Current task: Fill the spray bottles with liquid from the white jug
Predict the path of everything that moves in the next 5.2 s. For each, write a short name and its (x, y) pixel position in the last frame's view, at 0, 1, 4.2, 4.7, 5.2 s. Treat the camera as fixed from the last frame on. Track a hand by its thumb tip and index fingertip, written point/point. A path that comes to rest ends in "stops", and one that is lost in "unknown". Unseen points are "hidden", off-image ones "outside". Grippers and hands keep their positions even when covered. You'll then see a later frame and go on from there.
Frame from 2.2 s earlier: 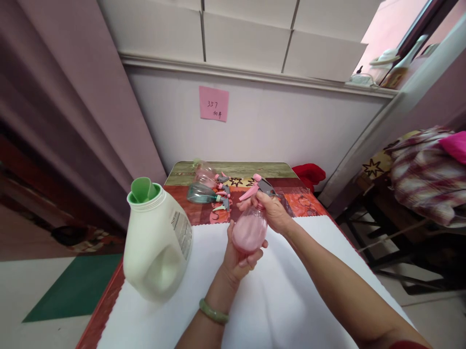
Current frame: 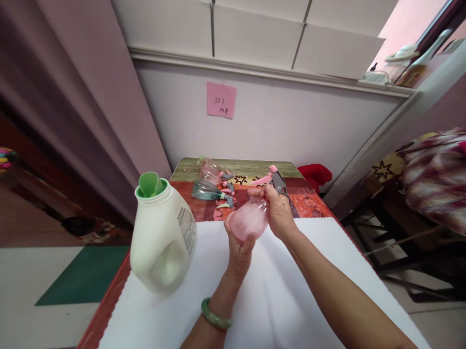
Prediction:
pink spray bottle: (250, 216) (257, 218) (313, 195) stops
left hand: (254, 231)/(236, 213) (258, 234)/(248, 216) (272, 249)/(267, 234) (254, 230)/(255, 229) (246, 225)/(245, 227)
right hand: (266, 184)/(260, 198) (271, 187)/(264, 198) (311, 206)/(319, 207) (235, 200)/(236, 198) (221, 201)/(221, 195)

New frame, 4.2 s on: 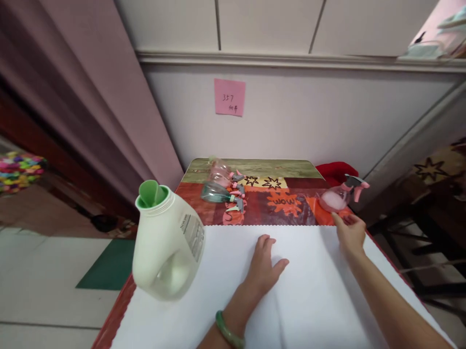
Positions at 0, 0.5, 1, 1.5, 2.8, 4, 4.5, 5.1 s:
green spray bottle body: (215, 193) (215, 193) (213, 196) (250, 226) (264, 246) (262, 225) (276, 237) (278, 232)
grey and green spray head with tube: (237, 203) (237, 203) (232, 202) (285, 217) (304, 209) hidden (318, 226) (322, 229)
left hand: (285, 261)/(280, 244) (265, 240)/(266, 238) (256, 233)/(255, 235) (233, 225)/(233, 214) (242, 231)/(286, 249) (254, 237)/(263, 225) (286, 256)/(266, 227) (290, 251)/(260, 223)
right hand: (333, 213)/(343, 214) (244, 205)/(246, 201) (230, 204)/(231, 197) (273, 222)/(271, 211) (279, 197)/(280, 214) unknown

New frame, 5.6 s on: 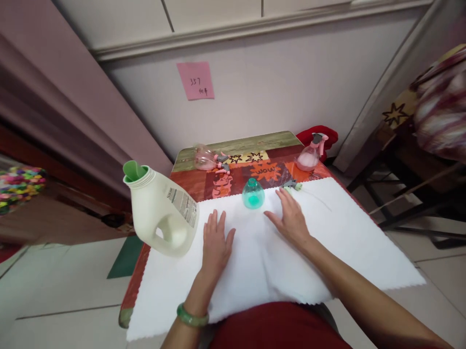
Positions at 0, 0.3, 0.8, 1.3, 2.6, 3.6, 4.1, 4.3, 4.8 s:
white jug with green spout: (163, 212) (163, 212) (163, 212) (163, 212) (163, 212) (182, 238) (177, 240) (178, 235) (170, 228)
left hand: (232, 232)/(225, 215) (238, 221)/(225, 205) (241, 219)/(227, 204) (228, 257)/(221, 238) (168, 255)/(142, 249) (168, 233)/(165, 235) (158, 273)/(146, 254) (186, 260)/(175, 245) (167, 248)/(154, 231)
right hand: (268, 211)/(279, 191) (326, 191)/(332, 183) (323, 191)/(330, 181) (340, 208)/(347, 190) (333, 260)/(337, 225) (203, 237)/(200, 213) (205, 234)/(201, 209) (214, 213)/(202, 208) (222, 201)/(215, 199)

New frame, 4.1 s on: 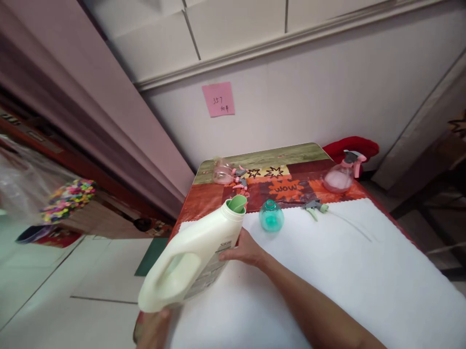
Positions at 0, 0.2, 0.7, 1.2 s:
white jug with green spout: (193, 257) (194, 252) (187, 245) (188, 236)
left hand: (172, 295)/(165, 268) (199, 285)/(191, 263) (182, 271)/(172, 247) (184, 260)/(172, 238)
right hand: (218, 262)/(217, 230) (229, 242)/(218, 230) (238, 228)/(231, 222) (246, 221)/(237, 219)

